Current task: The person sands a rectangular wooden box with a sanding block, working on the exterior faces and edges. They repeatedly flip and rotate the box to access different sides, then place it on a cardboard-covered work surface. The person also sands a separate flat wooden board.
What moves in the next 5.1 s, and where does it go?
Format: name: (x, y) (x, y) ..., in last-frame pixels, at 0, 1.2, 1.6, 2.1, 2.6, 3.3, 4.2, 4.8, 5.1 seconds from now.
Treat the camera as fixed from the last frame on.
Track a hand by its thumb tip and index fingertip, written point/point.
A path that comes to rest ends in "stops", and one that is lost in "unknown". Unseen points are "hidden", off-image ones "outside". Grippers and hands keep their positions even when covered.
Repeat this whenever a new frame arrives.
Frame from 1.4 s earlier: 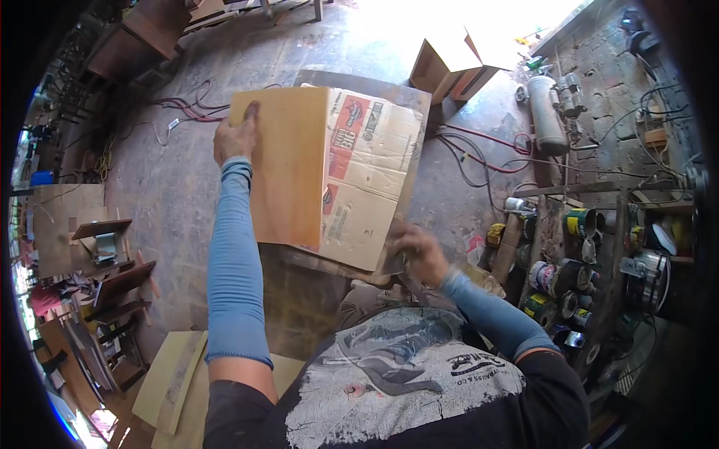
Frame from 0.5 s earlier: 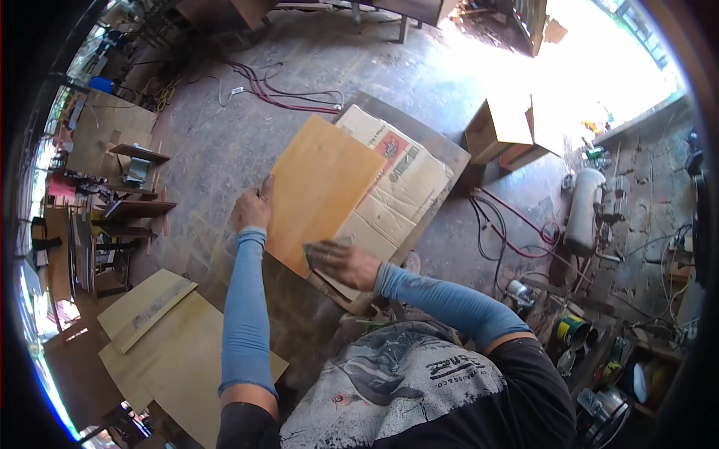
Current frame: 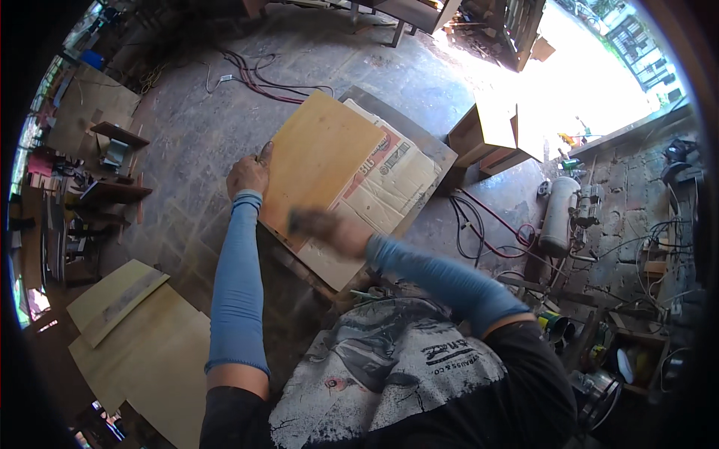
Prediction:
wooden drawer box with pale orange front: (318, 166) (316, 169) (327, 174) (343, 193) (345, 189) (347, 193) (370, 182) stops
dark sanding block: (301, 222) (330, 176) (362, 122) (339, 117) (399, 210) hidden (373, 231) (429, 143) (425, 144)
left hand: (272, 144)/(257, 167) (268, 152)/(255, 173) (285, 154)/(274, 177) (291, 169)/(289, 192) (318, 186)/(296, 187) (376, 235)/(373, 226) (319, 177)/(310, 189) stops
right hand: (332, 210)/(314, 194) (340, 200)/(326, 181) (356, 142)/(353, 122) (329, 160)/(319, 136) (405, 207)/(395, 204) (289, 166)/(287, 163) (386, 222)/(367, 204) (446, 143)/(436, 117) (435, 176)/(417, 154)

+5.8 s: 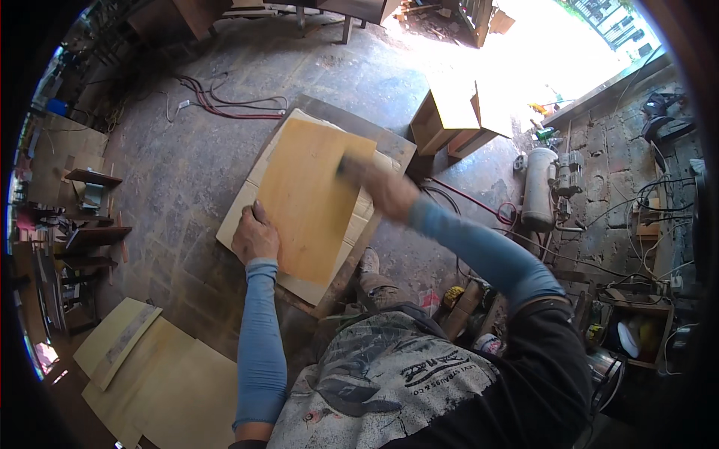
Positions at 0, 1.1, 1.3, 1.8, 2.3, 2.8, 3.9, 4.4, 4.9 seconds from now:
wooden drawer box with pale orange front: (312, 200) (319, 204) (320, 199) (318, 196) (319, 205) (328, 200) (327, 202) (327, 197) (322, 192)
dark sanding block: (351, 169) (283, 176) (285, 138) (270, 167) (311, 148) (356, 130) (295, 188) (274, 193) (378, 233)
left hand: (258, 202)/(255, 213) (258, 210)/(257, 222) (260, 207)/(260, 218) (256, 209)/(256, 217) (260, 209)/(260, 219) (258, 206)/(257, 213) (264, 203)/(262, 210) (260, 205)/(258, 210) (289, 177)/(277, 179)
right hand: (367, 176)/(349, 157) (296, 183)/(287, 158) (292, 169)/(281, 140) (284, 173)/(268, 151) (279, 178)/(271, 175) (346, 134)/(349, 139) (304, 226)/(286, 208) (290, 209)/(273, 187) (377, 221)/(372, 219)

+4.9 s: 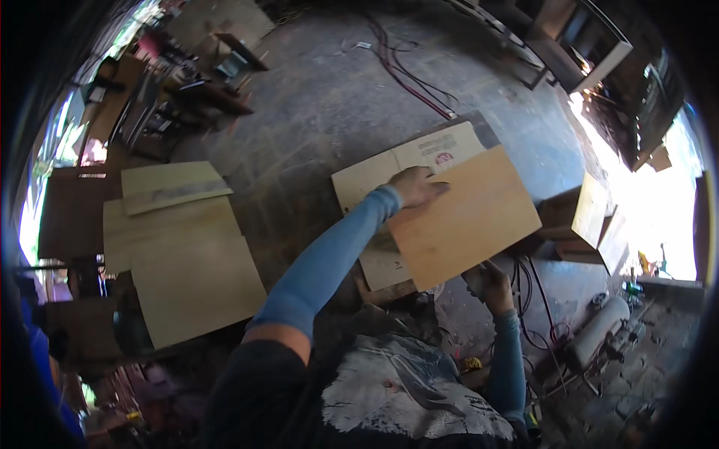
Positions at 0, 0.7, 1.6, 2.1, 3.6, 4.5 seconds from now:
wooden drawer box with pale orange front: (463, 217) (281, 217) (297, 233) (294, 228) (289, 223) (289, 223)
wooden drawer box with knotted yellow front: (576, 214) (576, 214) (576, 214) (576, 214) (614, 174) (420, 200)
dark sanding block: (476, 281) (371, 238) hidden hidden (487, 358) (539, 252)
left hand: (446, 186)/(431, 177) (249, 221)/(255, 219) (282, 246)/(292, 250) (281, 239)/(277, 235) (601, 141)/(601, 146) (447, 215)/(444, 200)
right hand: (483, 270)/(479, 265) (384, 251)/(367, 232) (408, 387)/(410, 381) (454, 372)/(458, 376) (485, 358)/(486, 358) (533, 269)/(537, 249)

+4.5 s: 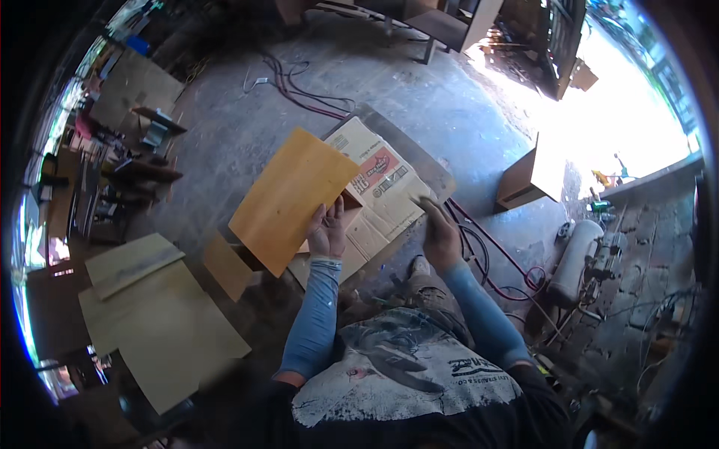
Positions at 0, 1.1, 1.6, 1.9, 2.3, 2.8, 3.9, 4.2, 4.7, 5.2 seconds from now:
wooden drawer box with knotted yellow front: (294, 200) (317, 193) (309, 192) (313, 190) (315, 191) (311, 194) stops
dark sanding block: (425, 204) (347, 157) (355, 161) (365, 152) (332, 148) (303, 133) (294, 145) (295, 126) (344, 152) (353, 135)
left hand: (323, 205)/(319, 192) (274, 170)/(267, 184) (269, 174)/(265, 189) (272, 166)/(269, 180) (270, 167)/(270, 181) (265, 166)/(268, 183) (266, 173)/(269, 187) (263, 168)/(267, 182) (283, 169)/(272, 178) (276, 172)/(261, 181)
right hand: (428, 223)/(420, 203) (324, 207)/(319, 191) (354, 192)/(350, 173) (362, 183)/(351, 165) (336, 171)/(329, 150) (296, 174)/(290, 150) (310, 147)/(302, 123) (302, 148)/(294, 124) (339, 181)/(333, 164) (345, 142)/(348, 139)

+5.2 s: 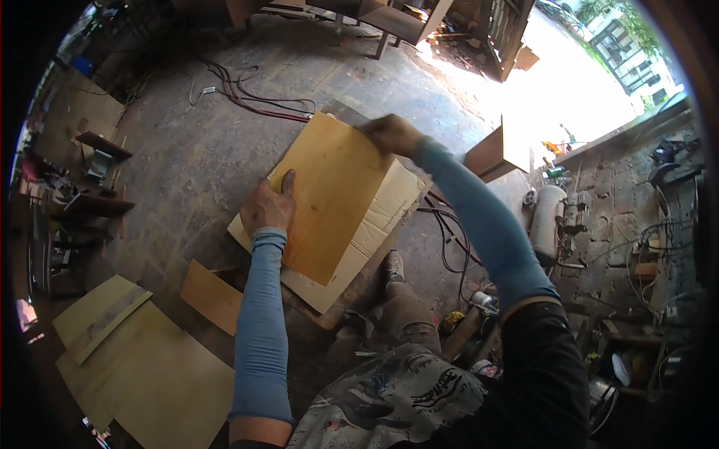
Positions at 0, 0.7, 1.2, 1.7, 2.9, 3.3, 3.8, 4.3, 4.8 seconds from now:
wooden drawer box with knotted yellow front: (326, 196) (332, 201) (339, 216) (319, 226) (327, 219) (335, 206) (319, 214) (318, 230) (319, 221)
dark sanding block: (368, 128) (403, 163) (368, 169) (345, 189) (315, 138) (433, 282) (378, 169) (366, 163) (387, 195)
left hand: (291, 172)/(265, 188) (291, 171)/(269, 193) (327, 184)/(288, 160) (298, 179)/(266, 161) (310, 172)/(282, 145) (322, 150)/(290, 137) (296, 196)/(265, 174) (327, 182)/(301, 178) (317, 178)/(294, 175)
right hand: (363, 135)/(360, 133) (411, 167)/(400, 167) (376, 177)/(365, 168) (343, 189)/(324, 180) (318, 160)/(312, 136) (429, 275)/(415, 255) (377, 178)/(369, 157) (370, 197)/(363, 163) (384, 210)/(387, 176)

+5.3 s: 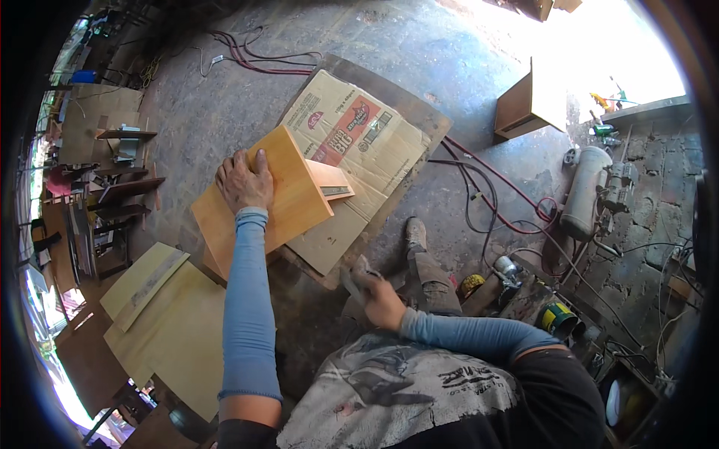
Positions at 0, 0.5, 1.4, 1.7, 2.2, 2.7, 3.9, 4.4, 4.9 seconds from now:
wooden drawer box with knotted yellow front: (267, 200) (277, 199) (262, 205) (284, 185) (280, 189) (278, 194) (266, 202) (268, 203) (274, 204)
dark sanding block: (358, 280) (298, 166) (268, 197) (338, 135) (291, 233) (333, 146) (241, 188) (240, 158) (280, 135)
left hand: (261, 152)/(242, 153) (246, 172)/(229, 155) (217, 200)/(208, 193) (251, 183)/(252, 195) (242, 183)/(241, 188) (238, 182)/(239, 191) (214, 193)/(230, 199) (217, 195)/(234, 199) (222, 190)/(238, 194)
right hand: (353, 285)/(345, 266) (303, 192)/(289, 170) (277, 218)/(260, 197) (335, 160)/(338, 132) (311, 223)/(288, 203) (329, 164)/(329, 130) (251, 209)/(242, 179) (240, 186)/(236, 158) (269, 168)/(271, 132)

